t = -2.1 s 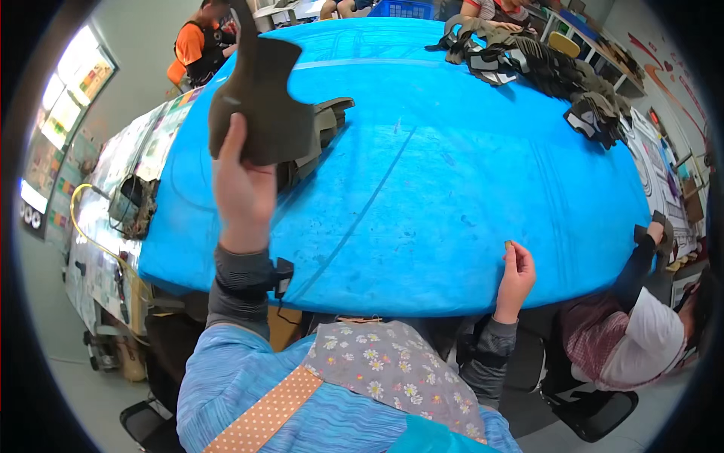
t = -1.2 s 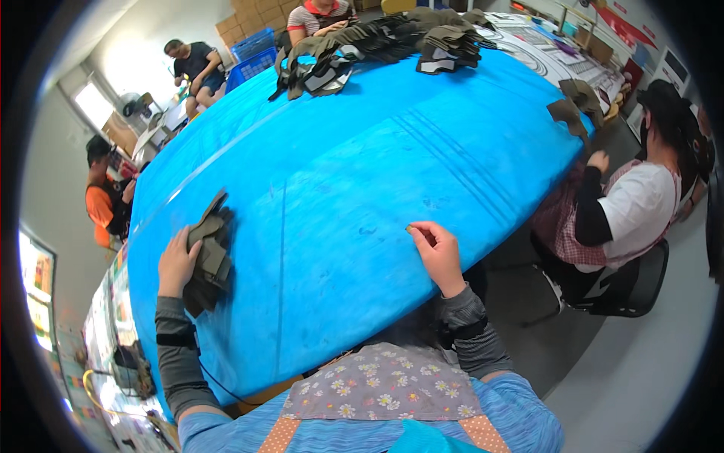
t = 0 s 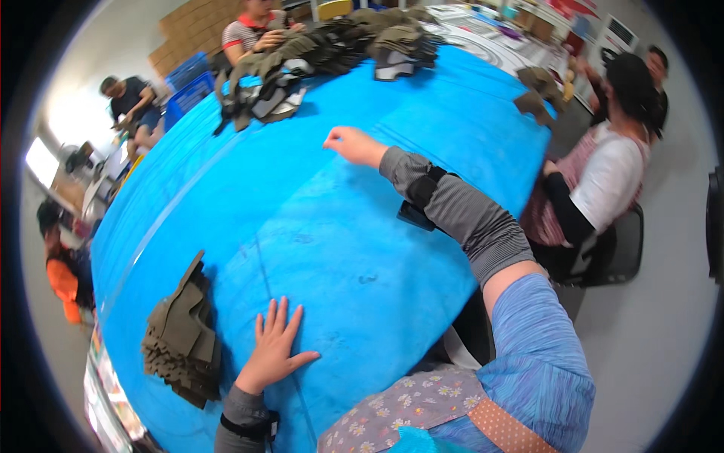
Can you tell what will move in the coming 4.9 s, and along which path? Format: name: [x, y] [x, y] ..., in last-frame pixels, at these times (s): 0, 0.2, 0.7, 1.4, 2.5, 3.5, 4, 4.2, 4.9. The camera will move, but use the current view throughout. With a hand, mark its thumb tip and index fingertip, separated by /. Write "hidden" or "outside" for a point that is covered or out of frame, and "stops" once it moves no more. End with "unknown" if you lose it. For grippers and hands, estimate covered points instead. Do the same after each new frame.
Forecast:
olive fabric shoe upper piece: [278, 104] [278, 104] [288, 105] [335, 266] [362, 369] [377, 364] [372, 366] [384, 362] [400, 352]
small yellow rubber eraser: [325, 145] [326, 156] [331, 193] [345, 273] [448, 339] [389, 363] [402, 364] [388, 373] [387, 367]
left hand: [316, 354]/[294, 306] [317, 360]/[295, 313] [326, 360]/[307, 313] [318, 320]/[269, 275] [360, 374]/[359, 342] [388, 376]/[386, 353] [380, 379]/[376, 358] [395, 383]/[394, 362] [394, 377]/[404, 362]
right hand: [322, 145]/[326, 146] [286, 117]/[290, 117] [298, 104]/[304, 106] [350, 276]/[349, 270] [438, 340]/[446, 330] [393, 361]/[394, 360] [404, 361]/[406, 362] [390, 369]/[392, 371] [396, 361]/[392, 361]

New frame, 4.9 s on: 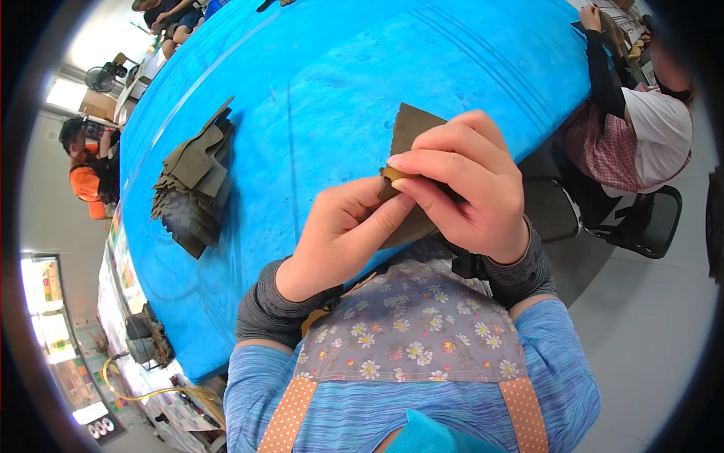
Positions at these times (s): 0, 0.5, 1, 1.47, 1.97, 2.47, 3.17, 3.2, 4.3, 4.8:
olive fabric shoe upper piece: [413, 153] [405, 152] [409, 146] [409, 153] [412, 157] [424, 143] [387, 155] [384, 154] [364, 164] [368, 164]
small yellow rubber eraser: [395, 173] [403, 172] [391, 165] [392, 178] [417, 181] [383, 190] [402, 180] [402, 179] [415, 147] [425, 153]
left hand: [401, 203]/[417, 194] [374, 180]/[401, 170] [385, 188]/[408, 185] [380, 189]/[401, 192] [386, 188]/[402, 203] [398, 208]/[401, 219] [345, 164]/[373, 159] [341, 164]/[369, 159] [311, 184]/[354, 139] [338, 162]/[360, 145]
right hand: [407, 176]/[402, 157] [414, 178]/[411, 157] [400, 170]/[398, 150] [400, 185]/[400, 169] [418, 187]/[424, 170] [397, 191]/[397, 177] [423, 196]/[413, 179] [424, 196]/[413, 180] [426, 158]/[426, 141] [431, 163]/[435, 146]

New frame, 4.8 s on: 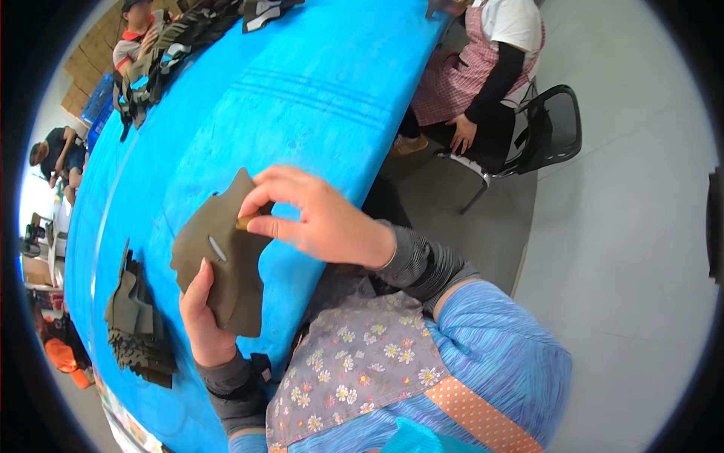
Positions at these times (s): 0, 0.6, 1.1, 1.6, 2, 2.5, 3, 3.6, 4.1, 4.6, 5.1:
olive fabric shoe upper piece: [223, 251] [198, 233] [169, 231] [171, 263] [171, 268] [148, 273] [142, 285] stops
small yellow rubber eraser: [243, 223] [264, 198] [255, 201] [201, 253] [169, 251] [207, 336] [201, 341] [188, 319] [194, 320] [204, 335] [193, 328]
left hand: [198, 264]/[212, 239] [191, 254]/[210, 217] [188, 263]/[177, 198] [147, 297]/[168, 221] [163, 316]/[171, 260] [123, 305]/[134, 237] [120, 312]/[128, 244] unknown
right hand: [252, 227]/[248, 212] [268, 207]/[260, 193] [265, 208]/[255, 195] [208, 264]/[198, 246] [181, 261]/[169, 245] [222, 338]/[205, 339] [216, 343]/[200, 344] [203, 328]/[184, 324] [206, 324]/[191, 318] [216, 342]/[204, 337] [208, 332]/[194, 326]

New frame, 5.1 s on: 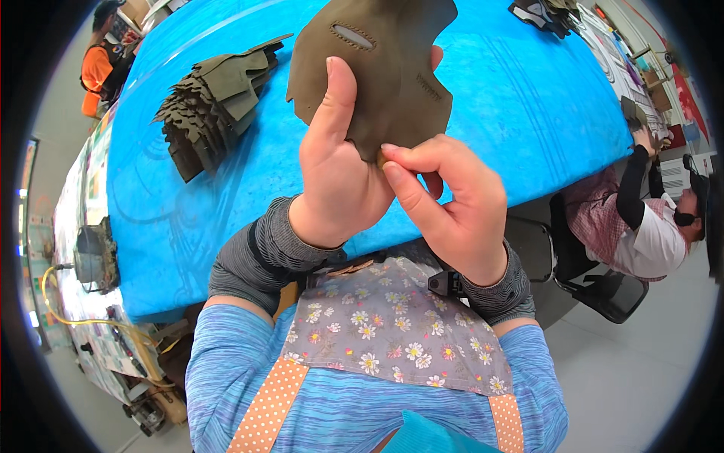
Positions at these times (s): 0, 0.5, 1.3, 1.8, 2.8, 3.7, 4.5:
olive fabric shoe upper piece: [377, 68] [381, 69] [370, 65] [382, 69] [395, 96] [398, 87] [399, 90]
small yellow rubber eraser: [382, 157] [407, 131] [379, 145] [402, 125] [444, 49] [440, 94] [444, 62]
left hand: [319, 55]/[393, 30] [314, 57]/[396, 28] [303, 54]/[384, 23] [314, 51]/[392, 25] [326, 100]/[396, 64] [326, 89]/[391, 65] [329, 87]/[388, 62]
right hand: [390, 176]/[393, 158] [415, 149]/[418, 131] [385, 164]/[390, 148] [408, 146]/[412, 126] [456, 58]/[464, 54] [442, 113]/[442, 102] [452, 81]/[454, 69]

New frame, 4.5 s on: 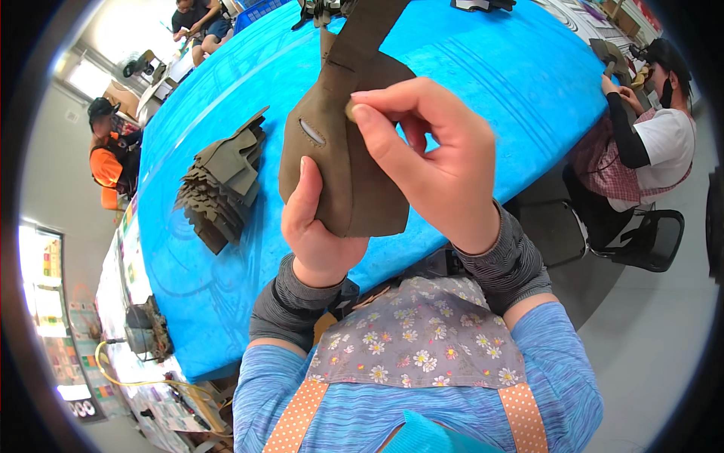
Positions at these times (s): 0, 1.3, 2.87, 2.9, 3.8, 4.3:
olive fabric shoe upper piece: [343, 140] [336, 133] [346, 135] [346, 134] [312, 126] [303, 124]
small yellow rubber eraser: [352, 110] [345, 113] [393, 63] [392, 61] [328, 213] [322, 208]
left hand: [287, 160]/[327, 121] [281, 152]/[320, 112] [286, 159]/[327, 115] [289, 159]/[331, 115] [262, 152]/[301, 117] [256, 149]/[296, 113]
right hand: [365, 122]/[362, 112] [353, 119]/[355, 112] [380, 101]/[385, 92] [384, 96]/[390, 87] [338, 221]/[333, 212] [338, 218]/[335, 207]

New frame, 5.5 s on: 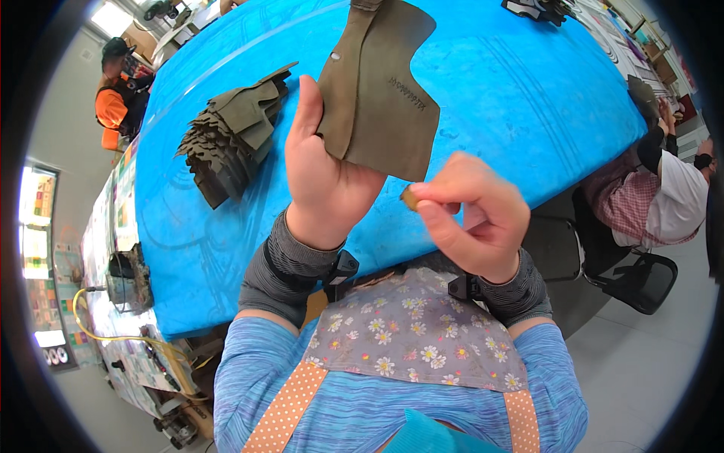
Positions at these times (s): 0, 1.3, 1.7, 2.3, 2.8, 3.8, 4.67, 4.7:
olive fabric shoe upper piece: [377, 88] [411, 113] [440, 122] [302, 69] [249, 103] [259, 96] stops
small yellow rubber eraser: [411, 197] [421, 124] [541, 69] hidden hidden hidden hidden hidden
left hand: [298, 82]/[359, 53] [340, 100]/[402, 82] [373, 106]/[429, 91] [286, 67]/[279, 47] [252, 105]/[243, 86] [368, 201]/[375, 162] [351, 203]/[356, 180] [351, 203]/[356, 180]
right hand: [412, 205]/[415, 198] [432, 139]/[436, 125] [534, 75]/[539, 74] [525, 147]/[525, 149] [516, 157]/[518, 158] [511, 151]/[510, 151] [521, 25]/[522, 19] [522, 25]/[523, 19]

